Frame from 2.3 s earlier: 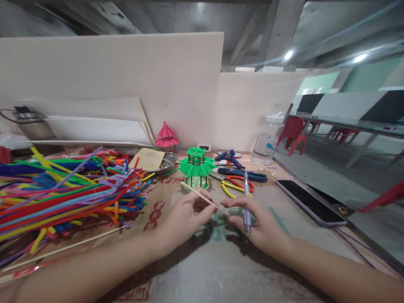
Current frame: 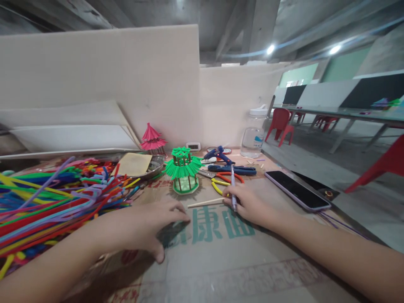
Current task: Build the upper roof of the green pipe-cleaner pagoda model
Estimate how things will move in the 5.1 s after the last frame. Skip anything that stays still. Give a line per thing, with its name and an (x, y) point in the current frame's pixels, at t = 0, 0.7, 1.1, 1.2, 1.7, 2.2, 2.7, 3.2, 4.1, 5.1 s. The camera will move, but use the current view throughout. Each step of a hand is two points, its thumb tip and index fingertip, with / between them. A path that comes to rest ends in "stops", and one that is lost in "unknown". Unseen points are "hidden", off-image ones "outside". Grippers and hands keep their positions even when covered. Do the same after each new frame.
purple pen: (234, 187) (233, 187) (236, 187) (237, 187) (236, 187) (219, 197) stops
wooden stick: (208, 203) (209, 202) (209, 200) (209, 199) (215, 204) (202, 215) (203, 216) stops
left hand: (170, 260)/(191, 222) (189, 219)/(193, 225) (198, 237)/(206, 256) (201, 240)/(208, 249) (210, 243)/(208, 236) (198, 250)/(209, 242) (179, 259)/(205, 238) (188, 256)/(205, 238) (186, 255)/(205, 238) (183, 256)/(206, 236)
right hand: (225, 199)/(225, 200) (225, 199)/(225, 201) (228, 197)/(227, 199) (228, 197)/(227, 199) (226, 202)/(228, 201) (214, 216)/(210, 215) (217, 214)/(210, 216) (218, 216)/(210, 221) (220, 217)/(212, 222) (220, 218)/(213, 222)

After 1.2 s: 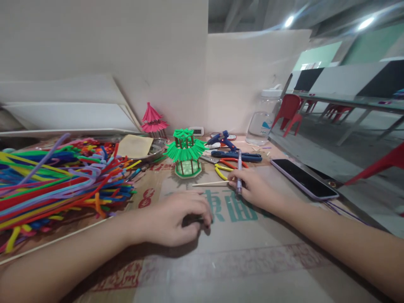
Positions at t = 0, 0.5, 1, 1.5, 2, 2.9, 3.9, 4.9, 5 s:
purple pen: (240, 173) (240, 172) (221, 182) stops
wooden stick: (211, 183) (216, 188) (204, 198) (206, 200) stops
left hand: (202, 222)/(209, 230) (210, 224)/(209, 218) (199, 230)/(209, 223) (179, 237)/(206, 220) (188, 235)/(205, 220) (187, 234)/(206, 219) (183, 235)/(207, 218) stops
right hand: (230, 182)/(229, 184) (229, 186)/(230, 186) (215, 200)/(211, 199) (218, 198)/(211, 199) (220, 200)/(211, 204) stops

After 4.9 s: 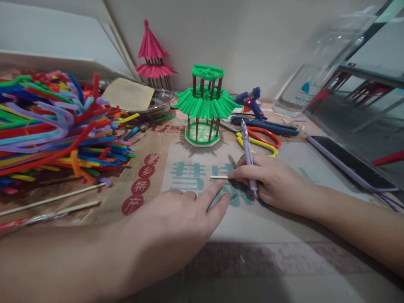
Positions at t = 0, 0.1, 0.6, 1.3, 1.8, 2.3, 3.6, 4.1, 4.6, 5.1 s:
purple pen: (249, 158) (249, 158) (247, 156) (310, 172) (308, 166) (308, 170) (311, 175) (293, 174) (289, 176) (288, 178)
wooden stick: (222, 178) (222, 178) (226, 177) (240, 176) (236, 176) (235, 176) (236, 175) (227, 176) stops
left hand: (196, 216)/(223, 197) (196, 217)/(224, 197) (181, 216)/(218, 201) (188, 215)/(221, 199) (186, 214)/(221, 200) (191, 212)/(220, 201) (185, 213)/(221, 199) stops
right hand: (243, 179)/(233, 182) (243, 179)/(232, 182) (241, 178)/(231, 181) (256, 154)/(261, 160) (246, 161)/(264, 171) (247, 164)/(265, 174) (243, 167)/(260, 172) (233, 170)/(251, 176) stops

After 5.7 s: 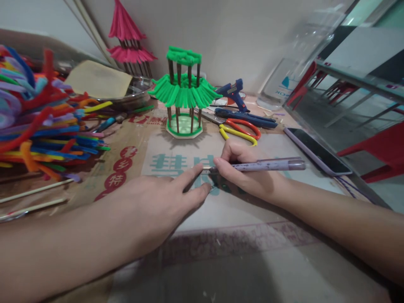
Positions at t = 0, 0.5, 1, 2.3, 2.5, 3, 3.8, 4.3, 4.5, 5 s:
purple pen: (261, 166) (262, 154) (263, 159) (207, 169) stops
wooden stick: (208, 168) (206, 168) hidden outside outside outside outside outside outside outside
clear plastic triangle ruler: (214, 183) (212, 183) (199, 194) stops
right hand: (212, 161)/(227, 169) (215, 152)/(228, 160) (218, 151)/(221, 156) unknown

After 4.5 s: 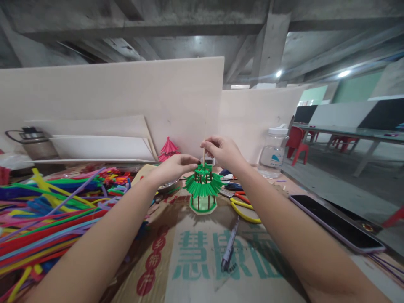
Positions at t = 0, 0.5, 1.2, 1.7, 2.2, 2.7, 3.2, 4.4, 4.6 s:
purple pen: (230, 245) (230, 245) (230, 250) (256, 182) (295, 219) (301, 228) (293, 208) (174, 290) hidden
wooden stick: (204, 143) (207, 144) (225, 188) (251, 244) (244, 228) (240, 224) (252, 245) (162, 135) (185, 129)
left hand: (202, 167)/(201, 164) (201, 153)/(198, 156) (208, 210)/(211, 218) (224, 244)/(230, 233) (252, 275)/(254, 269) (244, 267)/(249, 261) (237, 269)/(235, 267) (159, 149)/(161, 154) (170, 161)/(179, 158)
right hand: (201, 143)/(201, 149) (204, 134)/(203, 142) (245, 235)/(228, 237) (258, 176)/(254, 198) (352, 209)/(297, 248) (323, 215)/(321, 249) (340, 181)/(300, 241) (183, 282)/(182, 281) (164, 239)/(158, 234)

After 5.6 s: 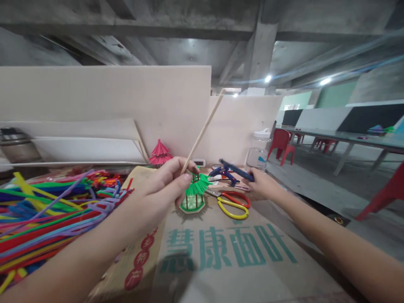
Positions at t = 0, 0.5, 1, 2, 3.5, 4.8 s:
wooden stick: (202, 134) (244, 187) (226, 155) (222, 176) (239, 152) (239, 146)
dark blue pipe cutter: (237, 171) (265, 176) (249, 159) (230, 186) (220, 184) (223, 185)
left hand: (194, 173)/(194, 175) (228, 211)/(227, 210) (208, 185)/(204, 197) (219, 198)/(220, 189) (200, 183)/(205, 194) (195, 185)/(199, 194)
right hand: (244, 180)/(245, 179) (233, 181)/(235, 190) (237, 175)/(233, 173) (220, 231)/(207, 213) (224, 200)/(224, 173) (224, 200)/(223, 180)

